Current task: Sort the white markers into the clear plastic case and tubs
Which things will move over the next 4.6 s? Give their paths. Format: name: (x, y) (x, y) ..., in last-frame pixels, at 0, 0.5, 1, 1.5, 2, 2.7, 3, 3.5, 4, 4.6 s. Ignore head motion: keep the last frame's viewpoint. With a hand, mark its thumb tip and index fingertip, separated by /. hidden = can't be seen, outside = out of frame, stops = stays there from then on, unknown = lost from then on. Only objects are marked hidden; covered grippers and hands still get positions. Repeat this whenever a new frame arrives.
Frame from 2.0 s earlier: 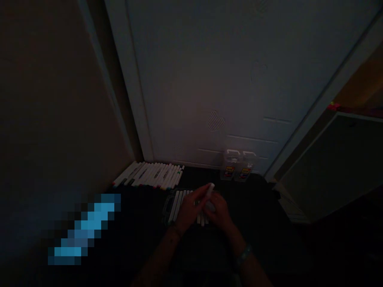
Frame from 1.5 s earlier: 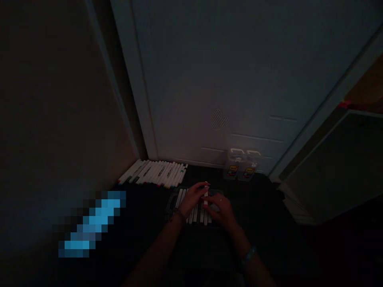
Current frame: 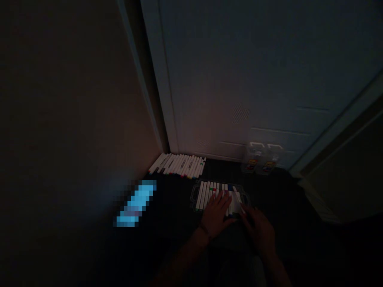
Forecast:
left hand: (236, 221)/(234, 198) (235, 219)/(233, 197) (234, 217)/(234, 197) (234, 218)/(234, 197) (228, 219)/(224, 190) (229, 218)/(224, 191) unknown
right hand: (244, 216)/(243, 205) (240, 215)/(238, 205) (237, 216)/(235, 205) (241, 213)/(239, 201) (232, 206)/(231, 191) (232, 206)/(230, 192) (231, 207)/(229, 192) (232, 210)/(226, 198) (225, 219)/(223, 200) (226, 220)/(222, 206)

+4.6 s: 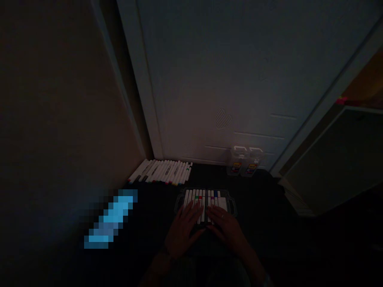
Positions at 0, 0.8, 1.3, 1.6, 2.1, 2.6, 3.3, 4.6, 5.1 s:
white marker with dark band: (189, 172) (189, 172) (191, 173) (194, 173) (204, 182) (205, 194) (203, 193) (224, 186) (204, 201)
left hand: (202, 228)/(204, 208) (194, 177)/(192, 172) (192, 175)/(191, 172) (192, 173)/(192, 172) (199, 187)/(202, 187) (201, 198)/(204, 195) (196, 192)/(199, 191) (205, 206)/(205, 200) (203, 201)/(206, 200)
right hand: (212, 227)/(207, 212) (231, 210)/(226, 205) (218, 216)/(215, 204) (217, 216)/(214, 204) (215, 215)/(211, 203) (219, 189)/(216, 185) (220, 192)/(216, 192) (225, 192)/(219, 185) (213, 204)/(208, 202)

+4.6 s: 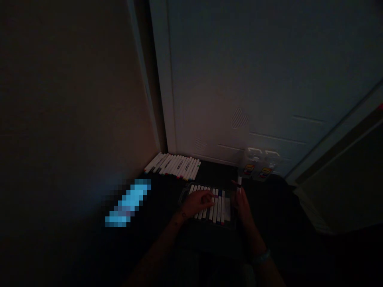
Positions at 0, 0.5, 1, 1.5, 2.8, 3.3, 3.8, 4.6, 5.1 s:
white marker with dark band: (239, 187) (217, 199) (219, 195) (218, 194) (217, 195) (216, 195) (216, 192) stops
left hand: (214, 204)/(214, 198) (213, 199)/(215, 198) (208, 192)/(211, 192) (209, 192)/(210, 193) (207, 190)/(209, 192) (210, 193)/(210, 193) (207, 189)/(209, 190) (206, 189)/(206, 195) (205, 188)/(208, 189)
right hand: (237, 193)/(230, 185) (222, 203)/(218, 200) (224, 199)/(222, 195) (226, 197)/(223, 194) (227, 196)/(224, 198) (228, 195)/(224, 199) (228, 195)/(224, 193) (231, 192)/(225, 194) (228, 195)/(225, 190)

